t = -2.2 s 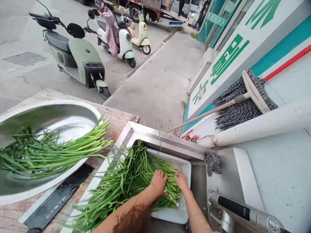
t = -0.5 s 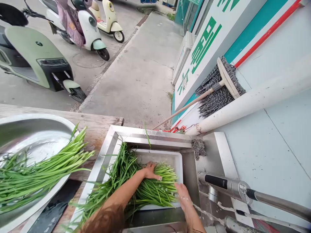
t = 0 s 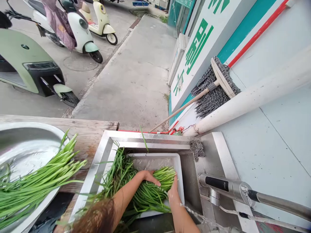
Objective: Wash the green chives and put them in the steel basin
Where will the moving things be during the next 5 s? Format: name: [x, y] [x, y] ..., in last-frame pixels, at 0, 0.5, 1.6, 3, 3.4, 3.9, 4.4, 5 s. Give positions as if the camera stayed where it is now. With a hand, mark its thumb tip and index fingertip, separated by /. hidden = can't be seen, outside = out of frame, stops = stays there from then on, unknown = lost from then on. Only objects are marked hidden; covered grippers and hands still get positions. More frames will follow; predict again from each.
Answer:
bunch of green chives: [138, 191] [129, 194] [132, 193] [137, 187] [145, 186] [142, 188] stops
left hand: [158, 185]/[156, 169] [154, 205]/[156, 177] [166, 181]/[162, 172] [164, 193]/[165, 171] [154, 165]/[155, 164] [155, 167]/[155, 169] [157, 167]/[156, 169] [158, 169]/[158, 172]
right hand: [170, 171]/[164, 172] [178, 184]/[174, 185] [167, 171]/[168, 166] [170, 179]/[171, 177] [170, 171]/[170, 171] [171, 168]/[174, 161] [169, 168]/[165, 167] [159, 165]/[160, 167]

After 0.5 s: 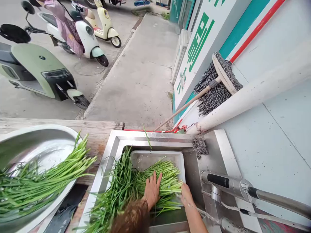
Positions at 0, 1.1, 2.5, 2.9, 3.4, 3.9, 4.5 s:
bunch of green chives: [136, 188] [138, 187] [144, 182] [150, 182] [147, 184] stops
left hand: [159, 199]/[161, 174] [170, 178]/[166, 169] [169, 188]/[169, 168] [159, 163]/[159, 162] [160, 164]/[159, 166] [161, 164]/[160, 166] [162, 166]/[163, 169]
right hand: [181, 181]/[178, 181] [171, 168]/[172, 163] [174, 175]/[175, 174] [174, 168]/[174, 168] [175, 166]/[177, 158] [173, 165]/[169, 164] [163, 163]/[164, 164]

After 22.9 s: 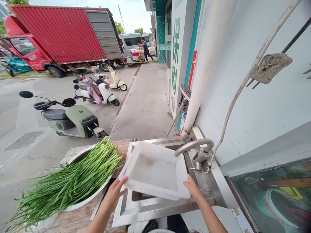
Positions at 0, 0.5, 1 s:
white plastic tub: [156, 170] [162, 174] [157, 175]
left hand: [128, 175]/[129, 174] [142, 195]/[141, 188] [88, 190]/[90, 182]
right hand: [184, 181]/[182, 176] [184, 185]/[181, 181] [153, 188]/[152, 187]

